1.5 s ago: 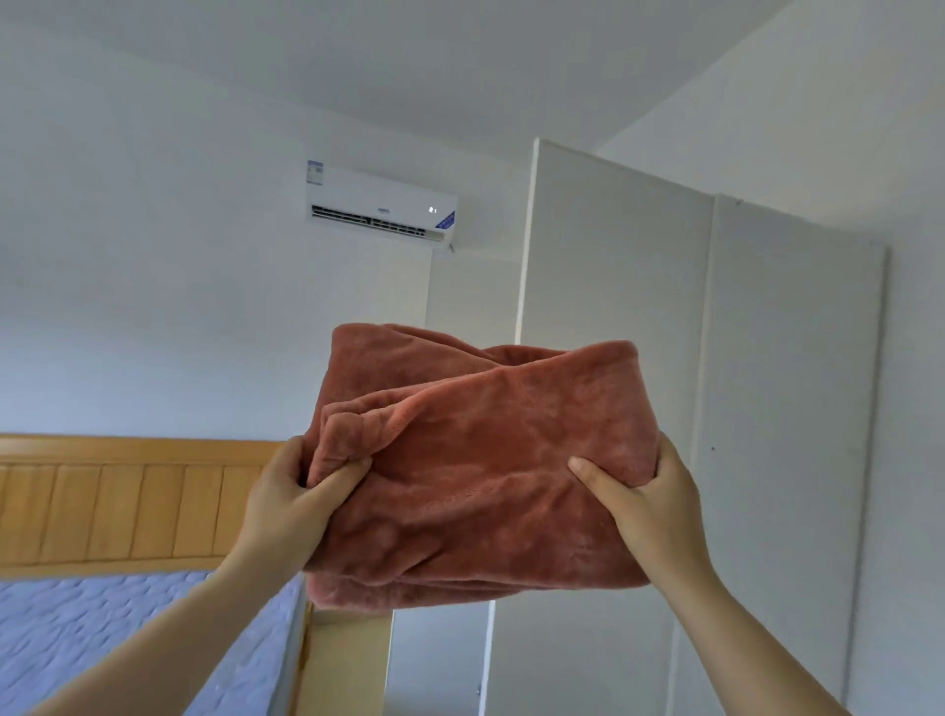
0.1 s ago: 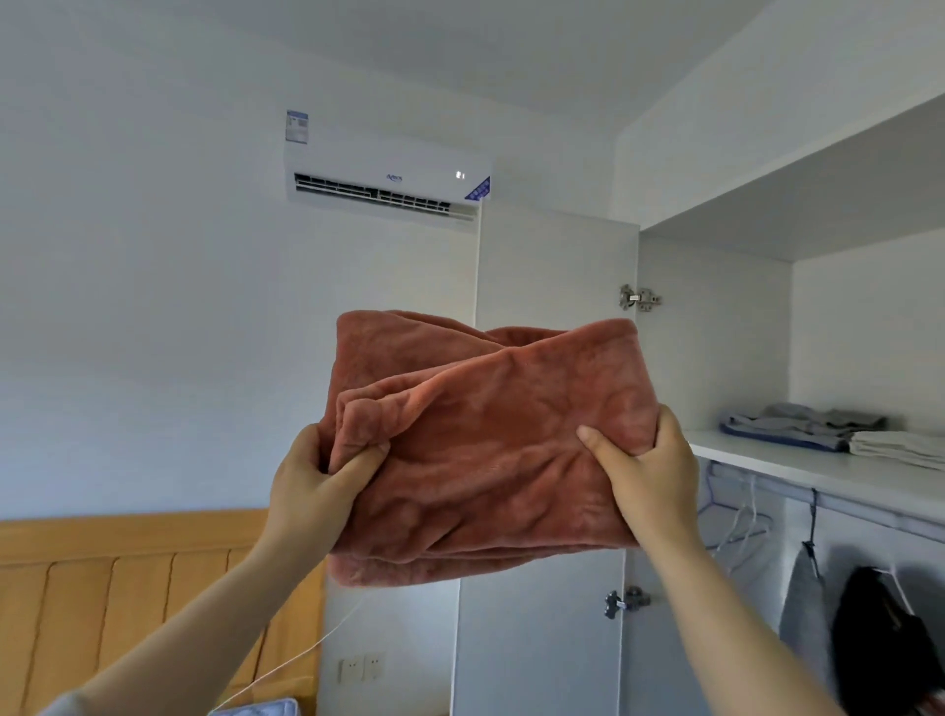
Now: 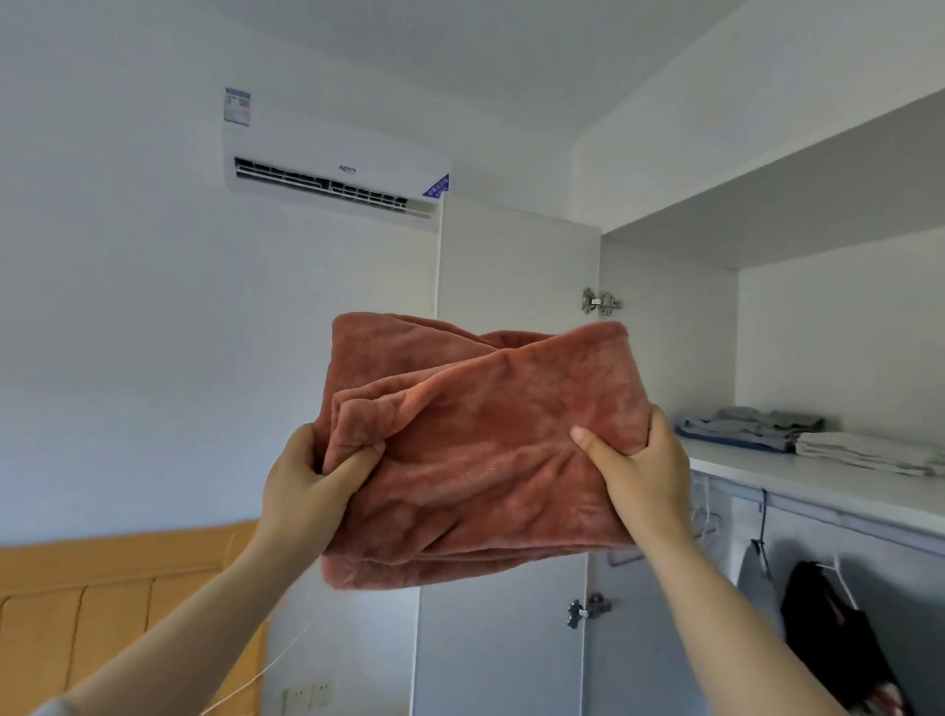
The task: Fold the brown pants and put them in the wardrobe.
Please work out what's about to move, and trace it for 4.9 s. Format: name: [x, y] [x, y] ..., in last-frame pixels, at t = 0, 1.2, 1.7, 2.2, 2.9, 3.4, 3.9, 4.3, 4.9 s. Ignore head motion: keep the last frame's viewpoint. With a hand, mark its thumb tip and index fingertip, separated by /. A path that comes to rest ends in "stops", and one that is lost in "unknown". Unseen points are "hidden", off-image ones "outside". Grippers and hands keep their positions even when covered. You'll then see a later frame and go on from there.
folded brown pants: [481, 449] [888, 438] [857, 452] [825, 452] [889, 452] outside outside outside outside
left hand: [378, 443]/[353, 445] [797, 407]/[796, 421] [804, 412]/[824, 437] [793, 467]/[799, 421] [921, 477]/[922, 400] outside outside outside outside
right hand: [572, 428]/[612, 414] outside [795, 436]/[833, 449] [813, 442]/[849, 408] outside/[937, 413] outside outside outside outside

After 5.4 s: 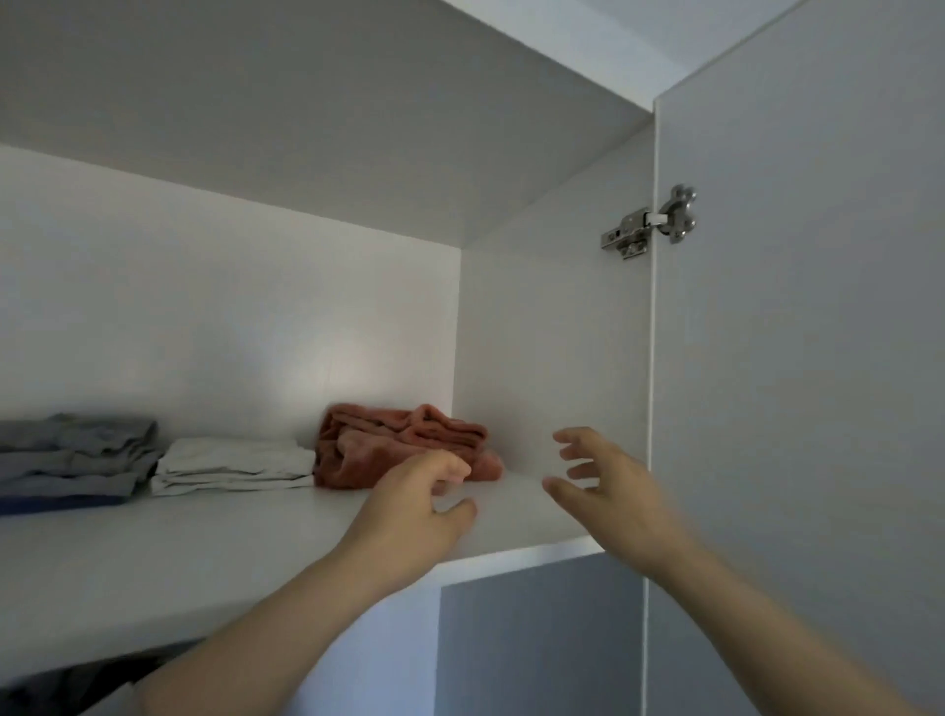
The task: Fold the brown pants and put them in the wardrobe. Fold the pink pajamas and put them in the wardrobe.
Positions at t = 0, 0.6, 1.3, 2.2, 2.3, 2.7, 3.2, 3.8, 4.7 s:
left hand: [471, 501]/[474, 472] outside unknown
right hand: [544, 476]/[548, 432] outside unknown

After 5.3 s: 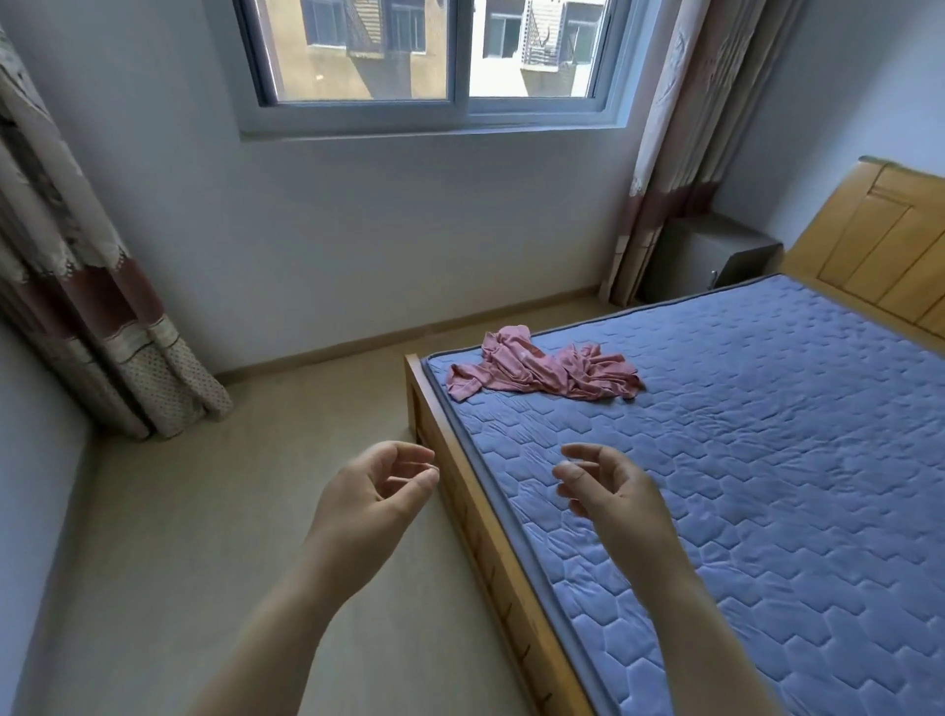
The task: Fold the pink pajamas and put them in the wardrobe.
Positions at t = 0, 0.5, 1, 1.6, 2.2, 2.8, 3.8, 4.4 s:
pink pajama top: [545, 369] [545, 369] [545, 369] [545, 369] [545, 369] [537, 365] [527, 350] [540, 253]
left hand: [436, 474]/[436, 460] [374, 315]/[376, 309] [418, 257]/[421, 254] [457, 234]/[458, 233] [461, 254]/[463, 256] [456, 305]/[458, 304] [477, 292]/[480, 290] [521, 214]/[523, 209]
right hand: [560, 464]/[560, 453] [468, 342]/[471, 338] [487, 283]/[489, 282] [508, 261]/[509, 259] [490, 286]/[492, 283] [486, 340]/[494, 341] [532, 306]/[532, 304] [574, 167]/[566, 168]

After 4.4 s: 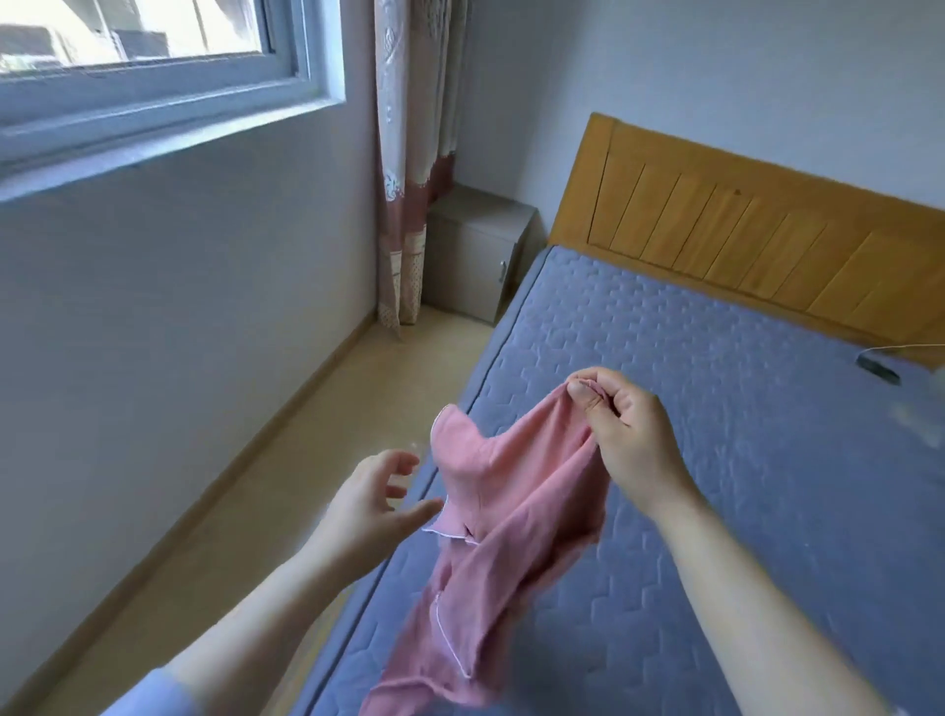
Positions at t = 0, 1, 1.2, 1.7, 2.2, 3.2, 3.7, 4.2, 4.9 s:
pink pajama top: [505, 539] [641, 468] [660, 472] [631, 501] [534, 506] [650, 437] [681, 419] [687, 433] [652, 438]
left hand: [439, 501]/[419, 464] [585, 430]/[520, 338] [655, 424]/[659, 295] [650, 424]/[593, 398] [656, 410]/[656, 385] [565, 483]/[580, 413] [557, 282]/[558, 280] [694, 369]/[684, 371] [701, 320]/[650, 351]
right hand: [572, 381]/[563, 395] [859, 197]/[823, 225] [857, 207]/[830, 231] [894, 301]/[873, 319] [692, 388]/[677, 377] [938, 85]/[897, 118] outside outside outside

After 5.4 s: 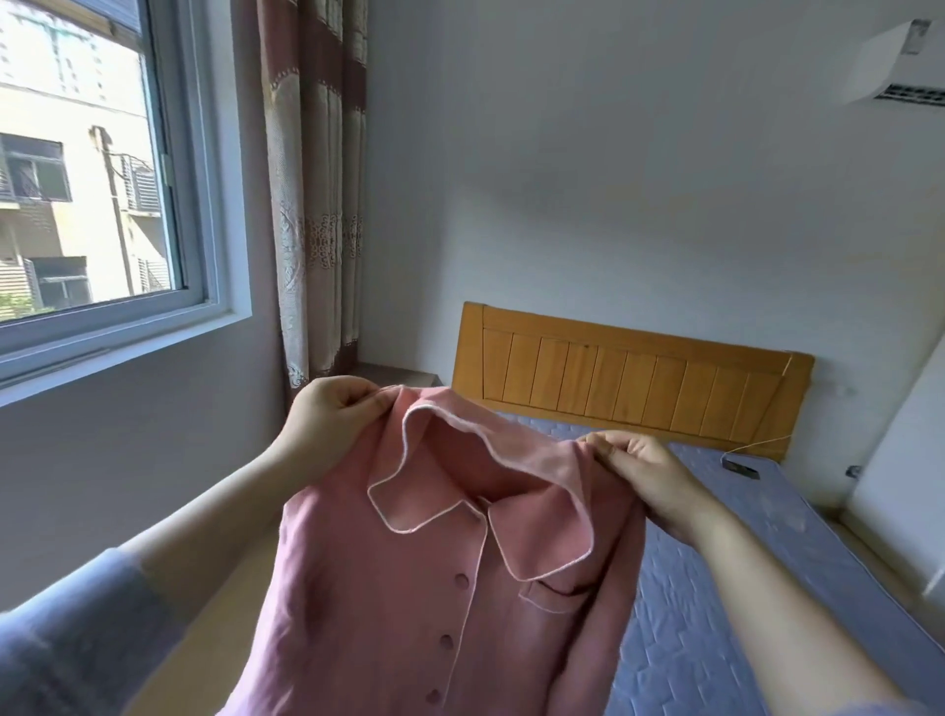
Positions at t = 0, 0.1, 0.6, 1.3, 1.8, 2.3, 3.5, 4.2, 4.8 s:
pink pajama top: [458, 583] [468, 594] outside outside outside outside outside outside outside
left hand: [396, 388]/[394, 408] [396, 403]/[392, 423] [422, 545]/[362, 546] outside outside [425, 657]/[392, 680] [419, 649]/[412, 661] outside outside
right hand: [585, 434]/[570, 459] [589, 439]/[577, 470] [840, 533]/[811, 583] outside outside [563, 701]/[559, 715] [521, 668]/[524, 654] outside/[373, 715] outside

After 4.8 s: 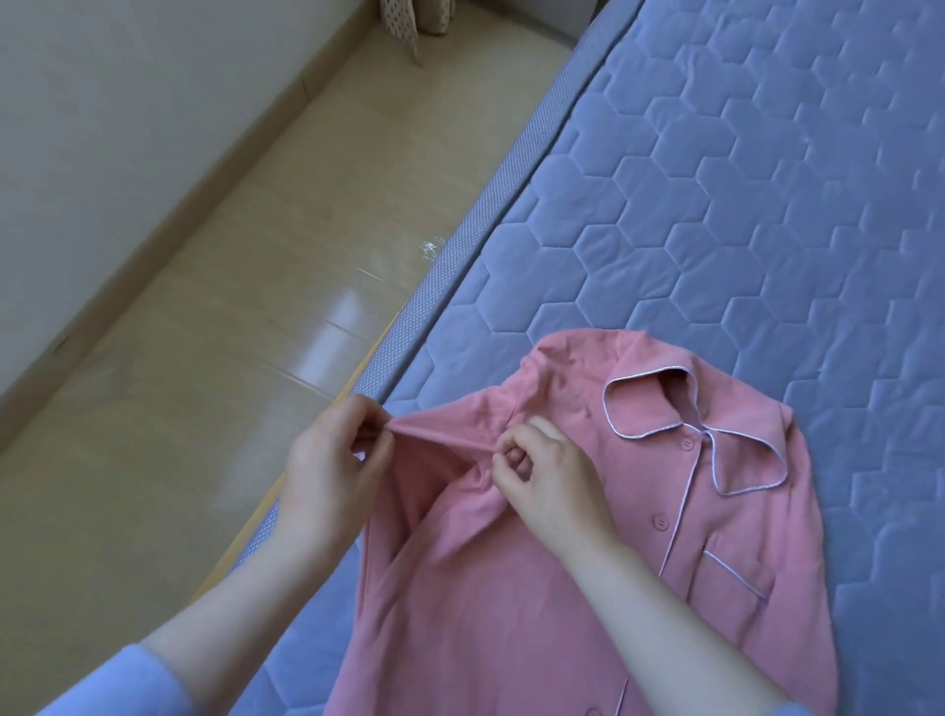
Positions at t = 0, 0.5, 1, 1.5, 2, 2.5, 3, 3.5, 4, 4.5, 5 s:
pink pajama top: [598, 554] [587, 547] [570, 515] [564, 494] [564, 491] [569, 478] [569, 477] [581, 471] [593, 483] [596, 556] [582, 546]
left hand: [377, 434]/[386, 430] [335, 473]/[336, 476] [285, 413]/[287, 402] [295, 413]/[301, 391] [454, 433]/[443, 448] [429, 438]/[423, 432] [390, 358]/[387, 352] [320, 292]/[323, 290] [470, 278]/[480, 271] [468, 498]/[496, 433] [460, 447]/[459, 422]
right hand: [499, 458]/[499, 460] [485, 448]/[482, 448] [458, 414]/[456, 417] [499, 382]/[507, 357] [525, 354]/[536, 363] [519, 302]/[518, 312] [500, 324]/[501, 314] [493, 382]/[507, 362] [545, 387]/[544, 371] [635, 480]/[658, 462] [565, 359]/[596, 332]

